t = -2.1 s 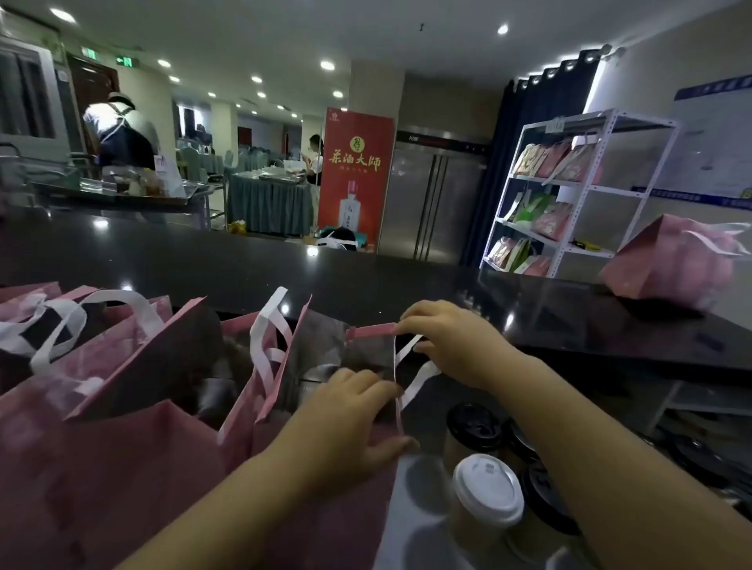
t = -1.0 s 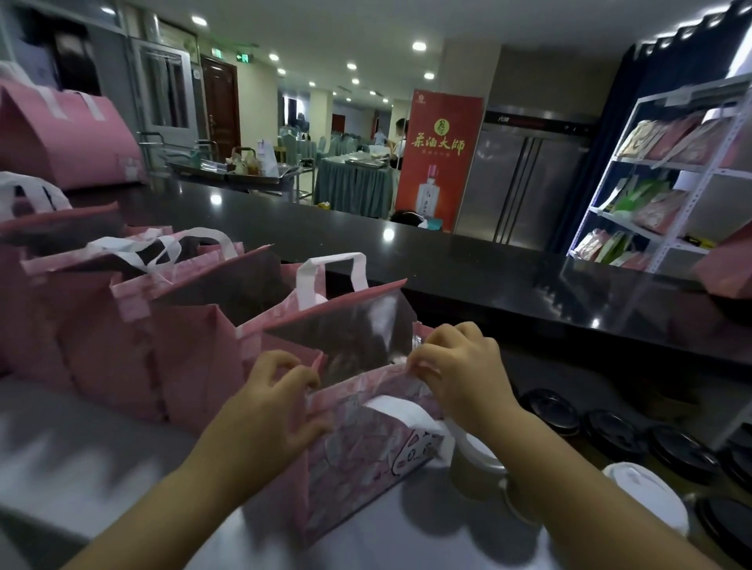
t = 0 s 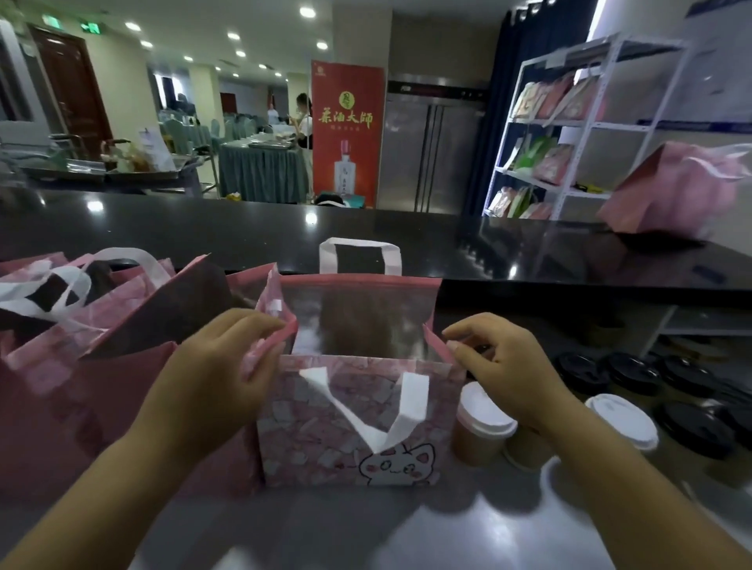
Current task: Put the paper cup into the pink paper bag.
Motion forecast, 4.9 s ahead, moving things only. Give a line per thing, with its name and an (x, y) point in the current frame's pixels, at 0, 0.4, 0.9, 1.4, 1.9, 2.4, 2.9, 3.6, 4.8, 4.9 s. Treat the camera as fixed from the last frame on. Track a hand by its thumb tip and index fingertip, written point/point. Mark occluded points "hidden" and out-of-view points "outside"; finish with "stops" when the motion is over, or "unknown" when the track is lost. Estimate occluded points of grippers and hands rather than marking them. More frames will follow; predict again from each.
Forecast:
pink paper bag with cat print: (356, 394) (358, 388) (358, 388) (358, 388) (358, 388) (365, 376) (369, 377) (371, 381) (358, 384) (358, 384)
paper cup with white lid: (482, 424) (482, 421) (480, 404) (493, 247) (368, 326) (352, 371) (335, 408) (329, 413) hidden hidden
left hand: (280, 359)/(286, 335) (400, 330)/(395, 314) (424, 345)/(421, 327) (381, 322)/(374, 313) (299, 326)/(309, 309) (293, 391)/(313, 288) (298, 385)/(307, 281) (285, 360)/(302, 279) (426, 316)/(425, 307) (427, 315)/(426, 308)
right hand: (449, 345)/(442, 336) (490, 401)/(485, 364) (477, 398)/(471, 358) (507, 249)/(490, 193) (365, 343)/(344, 285) (360, 380)/(328, 338) (345, 411)/(302, 367) (346, 415)/(298, 376) (466, 373)/(460, 331) (460, 377)/(455, 336)

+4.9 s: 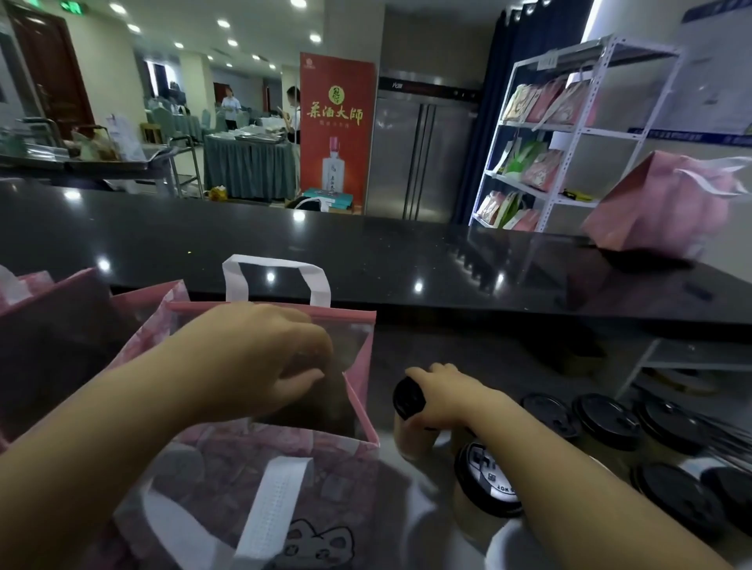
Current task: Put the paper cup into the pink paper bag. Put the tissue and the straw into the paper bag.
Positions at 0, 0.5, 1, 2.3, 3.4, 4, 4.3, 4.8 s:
pink paper bag with cat print: (259, 447) (259, 447) (259, 447) (271, 452) (276, 456) (276, 456) (276, 456) hidden
paper cup with black lid: (415, 418) (437, 330) (261, 346) (295, 458) (290, 454) hidden hidden hidden
left hand: (327, 375)/(339, 357) (283, 377)/(298, 357) (195, 392)/(217, 342) (194, 485)/(219, 317) (194, 408)/(210, 342) (423, 499)/(418, 431) outside outside
right hand: (405, 424)/(407, 370) (412, 333)/(426, 263) (237, 362)/(238, 267) (301, 484)/(295, 432) (290, 459)/(264, 399) (480, 461)/(466, 393) outside outside

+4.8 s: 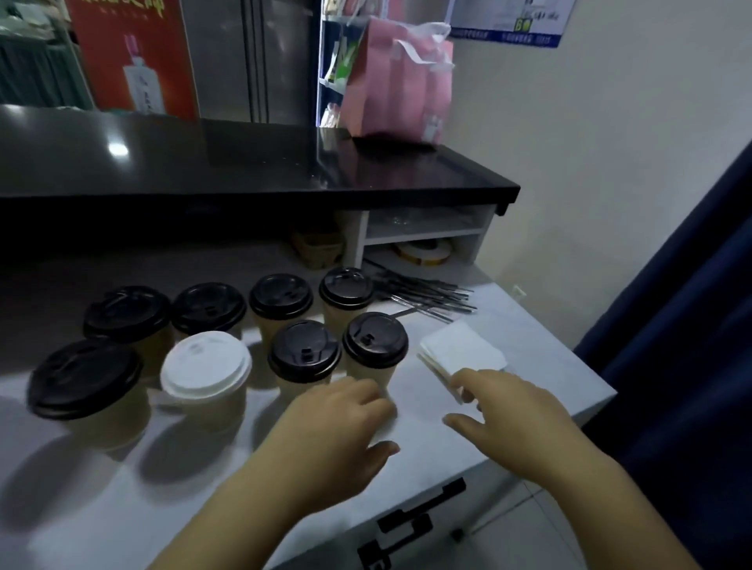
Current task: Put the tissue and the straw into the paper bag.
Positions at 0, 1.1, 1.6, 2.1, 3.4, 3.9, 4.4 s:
white tissues: (463, 350) (488, 346) (491, 352) (486, 361) (463, 343) (444, 352) (446, 341)
left hand: (407, 438)/(399, 405) (484, 353)/(478, 340) (479, 339)/(465, 313) (471, 349)/(471, 340) (454, 328)/(453, 301) (434, 336)/(424, 329) (435, 326)/(430, 323)
right hand: (438, 409)/(440, 375) (502, 340)/(508, 333) (512, 338)/(519, 334) (500, 342)/(506, 334) (486, 311)/(485, 310) (434, 315)/(435, 307) (445, 297)/(446, 296)

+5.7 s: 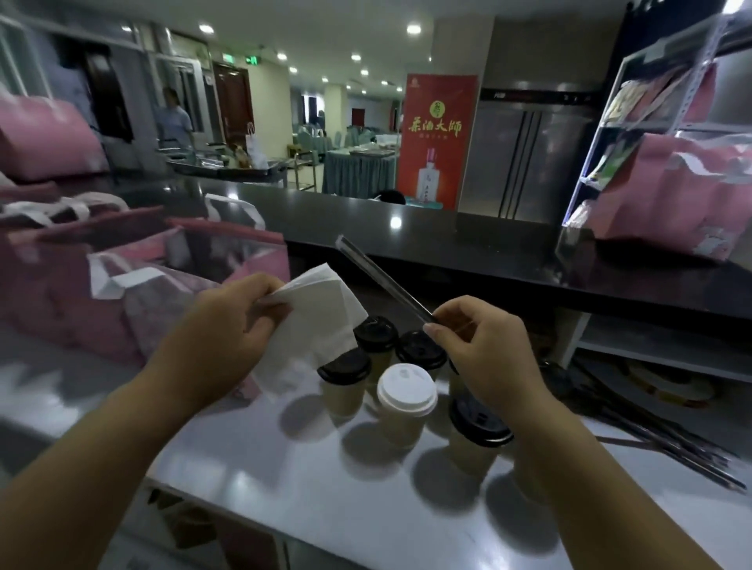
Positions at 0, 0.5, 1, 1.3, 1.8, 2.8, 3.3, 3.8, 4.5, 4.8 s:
pink paper bag with cat print: (194, 300) (194, 300) (194, 300) (194, 300) (194, 300) (203, 308) (214, 321) (218, 323) (211, 325) (208, 326)
white tissues: (308, 326) (164, 197) (161, 205) (175, 225) (211, 249) hidden hidden hidden hidden hidden
wrapped black straws: (388, 282) (250, 230) (221, 238) hidden hidden hidden hidden hidden hidden hidden
left hand: (276, 311)/(287, 309) (128, 179)/(137, 175) (142, 191)/(146, 187) (168, 212)/(165, 213) (164, 234)/(167, 222) (140, 255)/(173, 251) (159, 293)/(175, 265) (166, 276)/(183, 267) (167, 273)/(176, 270) (170, 273)/(173, 252)
right hand: (426, 326)/(431, 324) (277, 219)/(274, 213) (244, 223)/(238, 224) (224, 241)/(235, 231) (225, 239)/(222, 238) (219, 284)/(237, 278) (227, 306)/(235, 281) (226, 297)/(242, 277) (231, 296)/(233, 272) (244, 291)/(241, 267)

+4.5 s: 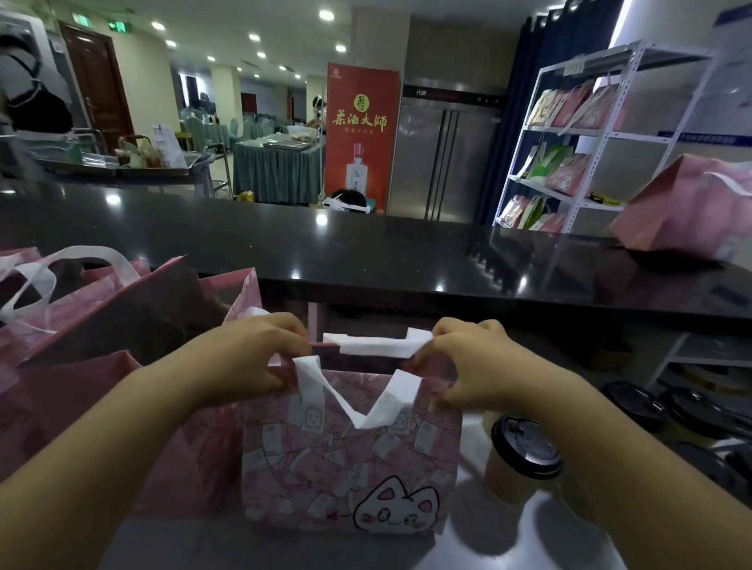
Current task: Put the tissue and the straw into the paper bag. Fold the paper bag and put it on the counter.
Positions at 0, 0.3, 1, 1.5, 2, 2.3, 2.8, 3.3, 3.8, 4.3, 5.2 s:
pink paper bag with cat print: (350, 435) (349, 439) (350, 445) (348, 445) (348, 445) (355, 448) (365, 445) (379, 416) (380, 421) (385, 413) (393, 425)
left hand: (296, 380)/(315, 376) (297, 378)/(310, 348) (283, 390)/(315, 368) (296, 367)/(315, 359) (338, 382)/(341, 364) (303, 370)/(313, 364) (295, 356)/(319, 349) (344, 382)/(350, 373) (378, 478)/(370, 407) (369, 472)/(354, 401) (381, 439)/(362, 422)
right hand: (424, 403)/(401, 363) (430, 390)/(429, 358) (432, 399)/(409, 378) (408, 376)/(401, 361) (380, 379)/(386, 367) (419, 383)/(419, 375) (438, 385)/(442, 386) (412, 381)/(432, 388) (438, 451)/(432, 407) (425, 471)/(424, 406) (413, 424)/(432, 435)

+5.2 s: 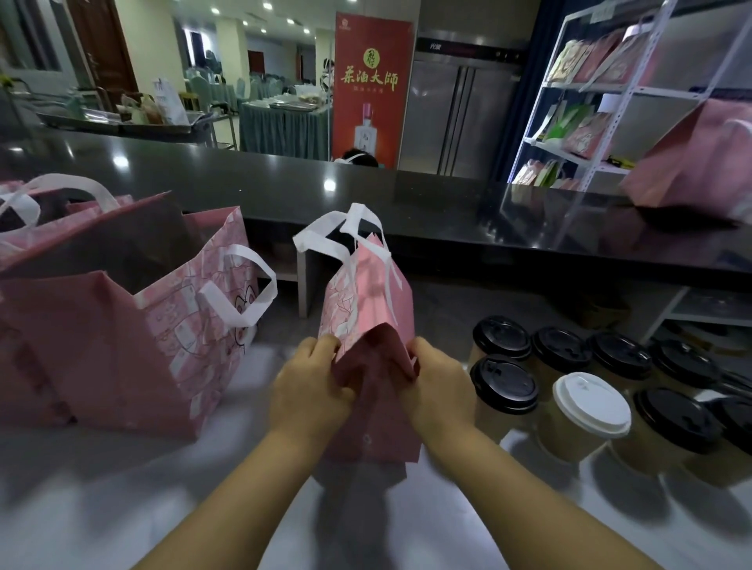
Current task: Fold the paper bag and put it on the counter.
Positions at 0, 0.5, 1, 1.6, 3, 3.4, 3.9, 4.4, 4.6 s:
pink paper bag with cat print: (370, 358) (368, 349) (368, 273) (290, 93) (39, 101) outside outside stops
left hand: (355, 368)/(338, 352) (327, 378)/(342, 341) (316, 265)/(332, 222) (244, 66)/(265, 25) outside/(14, 74) outside outside (27, 210)/(31, 194) (114, 271)/(139, 242)
right hand: (388, 355)/(407, 366) (425, 394)/(395, 355) (443, 269)/(418, 232) (356, 81)/(329, 31) (78, 117)/(59, 80) (19, 115)/(4, 73) outside (154, 207)/(130, 197) (230, 252)/(196, 238)

